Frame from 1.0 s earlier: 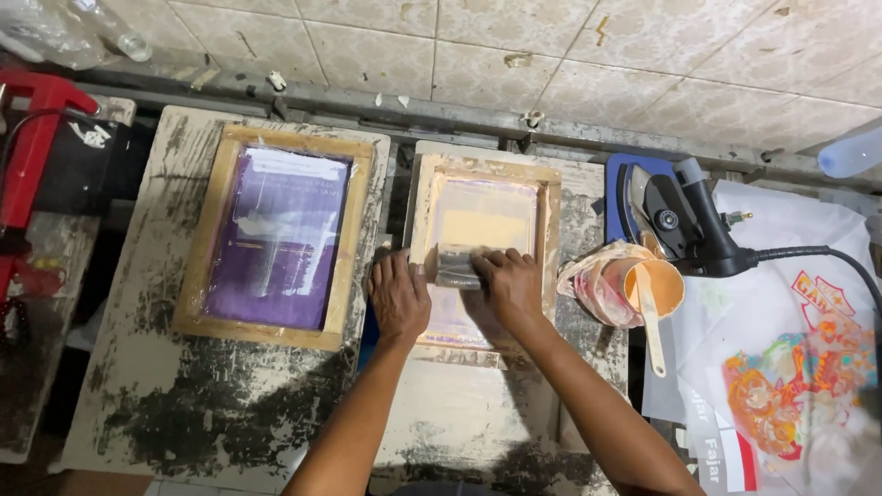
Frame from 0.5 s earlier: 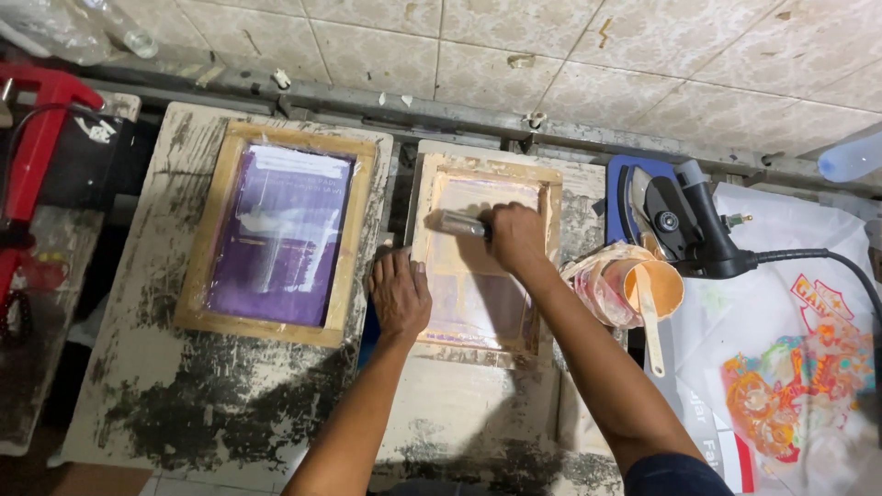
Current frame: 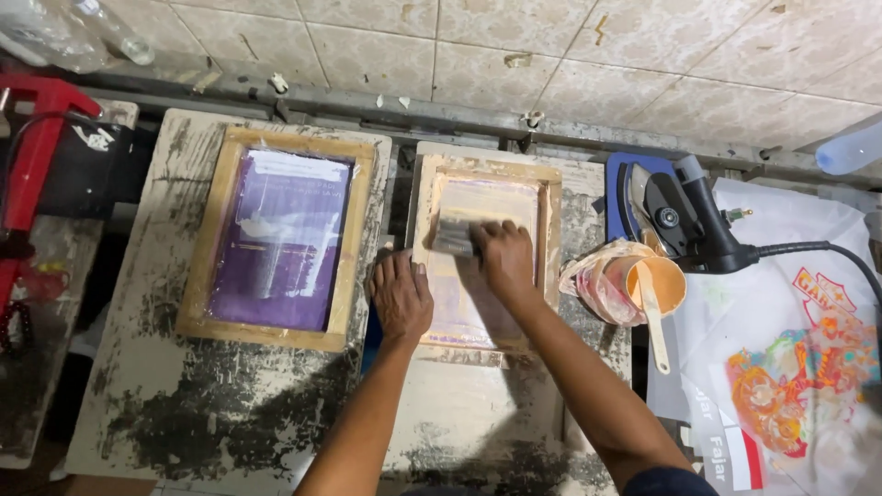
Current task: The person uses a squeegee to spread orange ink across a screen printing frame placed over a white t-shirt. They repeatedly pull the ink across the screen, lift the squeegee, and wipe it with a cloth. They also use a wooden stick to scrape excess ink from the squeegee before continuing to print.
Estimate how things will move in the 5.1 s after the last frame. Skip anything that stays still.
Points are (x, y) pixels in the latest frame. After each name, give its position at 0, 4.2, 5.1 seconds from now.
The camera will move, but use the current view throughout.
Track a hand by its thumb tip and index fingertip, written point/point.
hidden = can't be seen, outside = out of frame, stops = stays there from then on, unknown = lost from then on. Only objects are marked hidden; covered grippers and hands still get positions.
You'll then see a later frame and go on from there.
small grey squeegee: (460, 238) (481, 206) (467, 247)
right hand: (477, 248)/(472, 242) (503, 223)/(501, 216) (484, 252)/(484, 244)

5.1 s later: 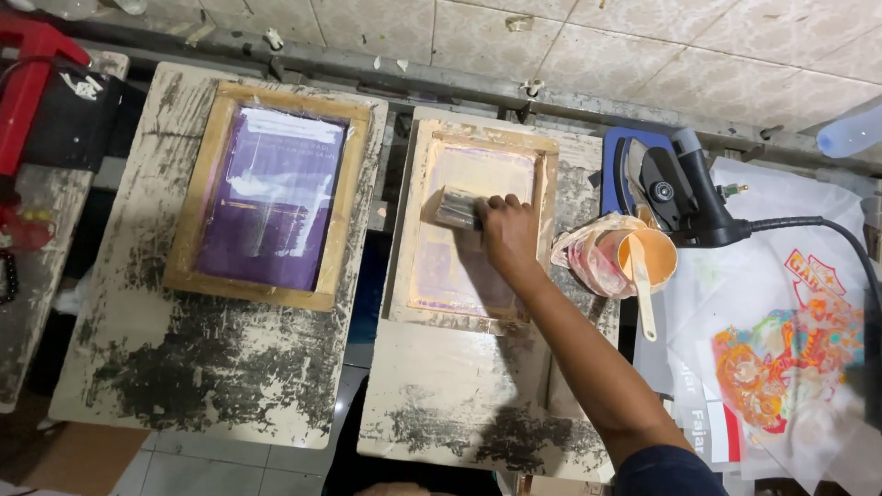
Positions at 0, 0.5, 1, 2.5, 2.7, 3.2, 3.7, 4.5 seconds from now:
small grey squeegee: (463, 211) (466, 164) (457, 218) (449, 206) (452, 234) (452, 211) (452, 194) (453, 214)
right hand: (480, 217)/(480, 208) (501, 170)/(492, 175) (481, 217)/(476, 220) (472, 213)/(469, 211) (479, 239)/(477, 238) (481, 218)/(481, 217) (474, 204)/(470, 204) (477, 206)/(478, 218)

